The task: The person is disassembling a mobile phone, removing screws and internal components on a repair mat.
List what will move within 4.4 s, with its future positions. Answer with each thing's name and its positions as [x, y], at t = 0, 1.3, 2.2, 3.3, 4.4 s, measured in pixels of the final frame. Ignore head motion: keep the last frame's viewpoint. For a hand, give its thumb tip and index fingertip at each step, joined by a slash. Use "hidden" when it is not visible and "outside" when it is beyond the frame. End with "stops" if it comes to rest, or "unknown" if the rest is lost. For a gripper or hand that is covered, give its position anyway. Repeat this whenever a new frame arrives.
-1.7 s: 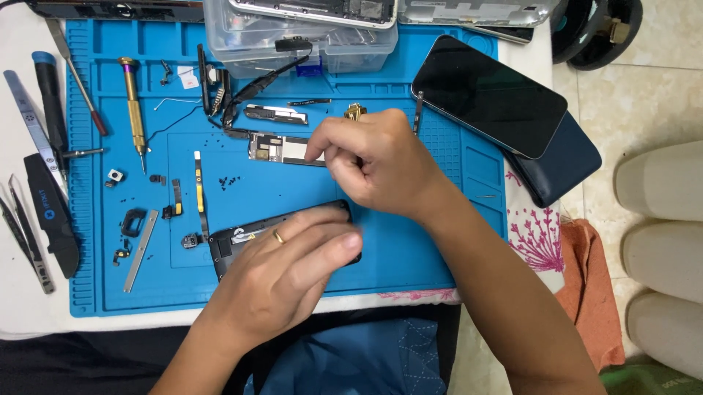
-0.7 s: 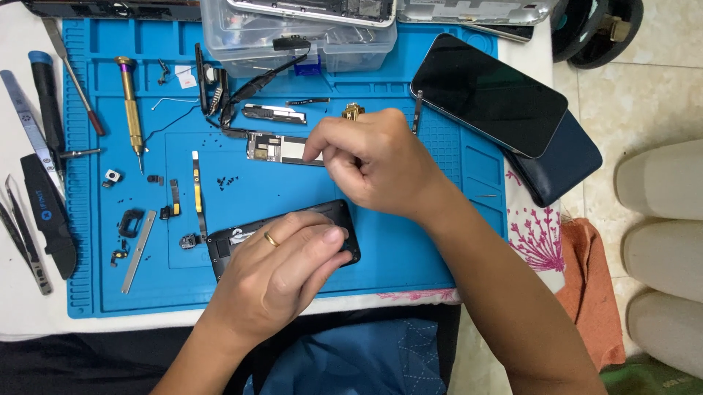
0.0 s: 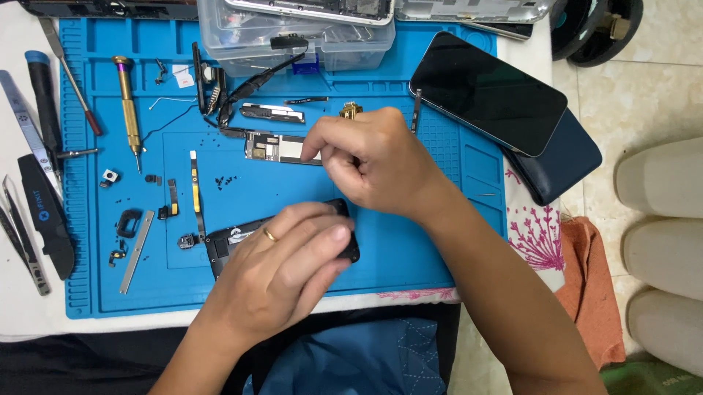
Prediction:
black precision screwdriver: hidden hidden [335, 237] [336, 246] [333, 258]
left hand: [344, 255]/[342, 234] [341, 253]/[344, 233] [344, 250]/[325, 228] [340, 264]/[334, 233] [346, 268]/[347, 237]

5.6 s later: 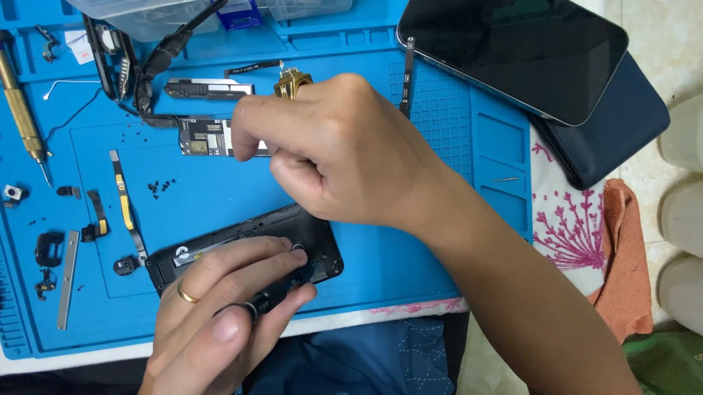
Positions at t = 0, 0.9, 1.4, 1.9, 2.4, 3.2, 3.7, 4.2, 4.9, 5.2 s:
black precision screwdriver: [272, 294] [255, 284] [261, 225] [286, 221] [287, 225] [290, 233] [288, 236] [272, 236] [250, 236] [258, 232]
left hand: [309, 316]/[265, 284] [305, 286]/[211, 273] [290, 231]/[213, 204] [306, 225]/[265, 212] [290, 235]/[271, 219] [282, 240]/[257, 230] [282, 247]/[259, 235] [290, 242]/[261, 240] [284, 230]/[217, 227] [288, 225]/[228, 219]
right hand: [296, 134]/[250, 156] [302, 139]/[252, 155] [300, 131]/[252, 149] [301, 140]/[264, 160] [303, 137]/[270, 156] [297, 141]/[264, 163] [293, 139]/[262, 162] stops

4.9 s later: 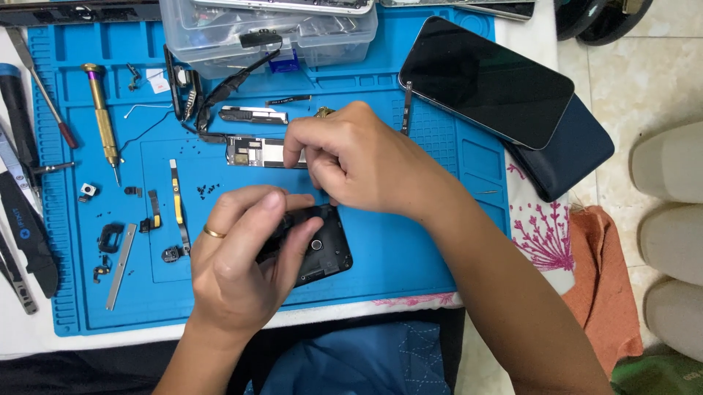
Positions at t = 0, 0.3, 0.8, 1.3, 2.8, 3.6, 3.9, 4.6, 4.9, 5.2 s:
black precision screwdriver: [292, 217] [297, 215] [299, 217] [299, 217] [300, 216] [134, 183] [123, 182] [282, 249] [307, 252] [318, 253]
left hand: [313, 219]/[277, 203] [316, 216]/[283, 199] [312, 220]/[285, 203] [309, 221]/[285, 204] [314, 217]/[287, 200] [157, 186]/[110, 176] [148, 177]/[97, 173] [304, 265]/[247, 225] [325, 267]/[295, 237] [329, 266]/[308, 240]
right hand: [323, 151]/[296, 168] [321, 153]/[295, 168] [321, 152]/[294, 169] [319, 155]/[294, 170] [326, 159]/[295, 174] [338, 162]/[299, 181] [318, 186]/[302, 202] [325, 214]/[327, 219] stops

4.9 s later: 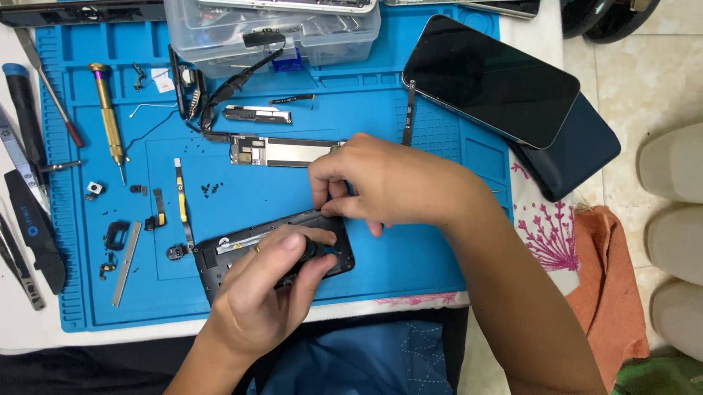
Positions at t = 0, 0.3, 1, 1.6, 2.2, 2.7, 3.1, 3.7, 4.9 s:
black precision screwdriver: [310, 249] [321, 251] [326, 264] [329, 253] [319, 257] [318, 256] [336, 261] [325, 260] [308, 258]
left hand: [328, 264]/[298, 234] [332, 263]/[311, 237] [345, 273]/[315, 264] [329, 263]/[317, 241] [339, 271]/[304, 251] [336, 266]/[304, 252] [330, 270]/[327, 261] [339, 269]/[317, 255] [327, 271]/[295, 249]
right hand: [326, 213]/[331, 217] [325, 213]/[331, 217] [326, 212]/[331, 218] [328, 210]/[331, 218] [325, 212]/[330, 218] [325, 211]/[332, 217] [330, 209]/[332, 218] [325, 210]/[332, 218] [353, 281]/[325, 217]

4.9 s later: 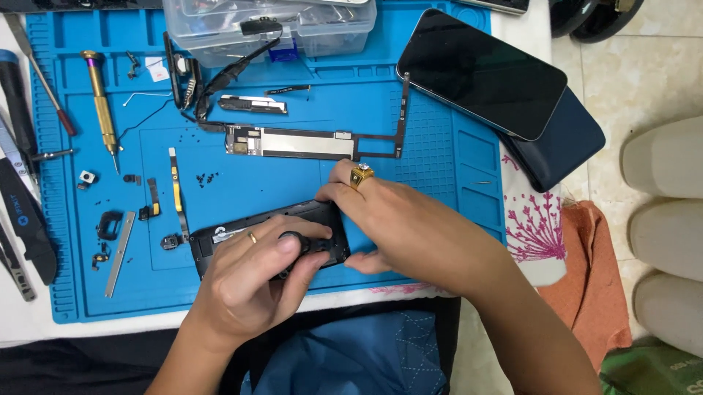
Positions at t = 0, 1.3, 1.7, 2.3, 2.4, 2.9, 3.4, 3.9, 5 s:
black phone with back cover removed: [270, 245] [268, 243] [268, 243] [267, 241] [267, 242] [269, 249] [292, 244] [368, 216] [456, 167]
black precision screwdriver: [305, 245] [304, 244] [289, 248] [94, 169] [101, 164] [60, 183] [203, 198] [326, 294] [134, 280]
left hand: [324, 259]/[294, 233] [326, 258]/[295, 232] [314, 261]/[265, 238] [137, 172]/[90, 153] [142, 171]/[107, 156] [96, 182]/[69, 175] [238, 254]/[223, 194] [327, 296]/[325, 259] [173, 237]/[175, 223]
right hand: [348, 270]/[321, 207] [345, 266]/[318, 202] [345, 264]/[318, 201] [328, 269]/[311, 188] [325, 270]/[311, 193] [325, 280]/[318, 211] [358, 208]/[352, 206] [338, 209]/[380, 142] [416, 175]/[440, 111]

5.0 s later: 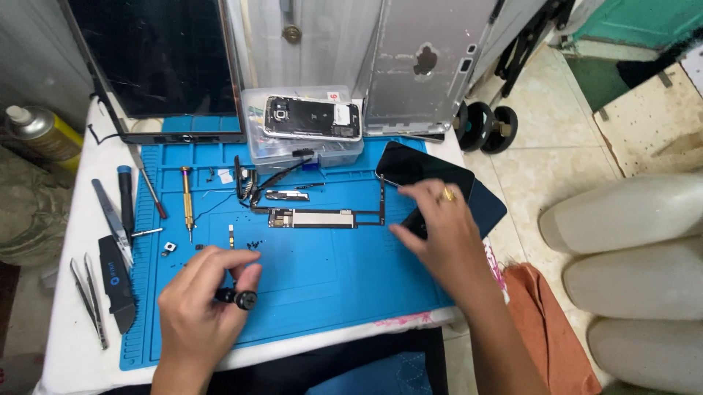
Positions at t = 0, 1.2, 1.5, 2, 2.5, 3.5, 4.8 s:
black phone with back cover removed: [420, 223] [309, 293] [307, 294] [309, 294] [309, 294] [306, 297] [314, 291]
black precision screwdriver: [231, 296] [255, 281] [271, 277] [270, 275] [271, 271] [260, 265] [281, 258]
left hand: [258, 266]/[257, 259] [253, 283]/[269, 262] [264, 286]/[264, 277] [262, 281]/[262, 277] [263, 277]/[259, 283] [268, 275]/[254, 287] [297, 273]/[266, 240]
right hand: [396, 230]/[406, 191] [304, 332]/[290, 285] [296, 330]/[292, 280] [295, 325]/[290, 282] [293, 326]/[292, 285] [289, 332]/[288, 283] [315, 325]/[322, 261]

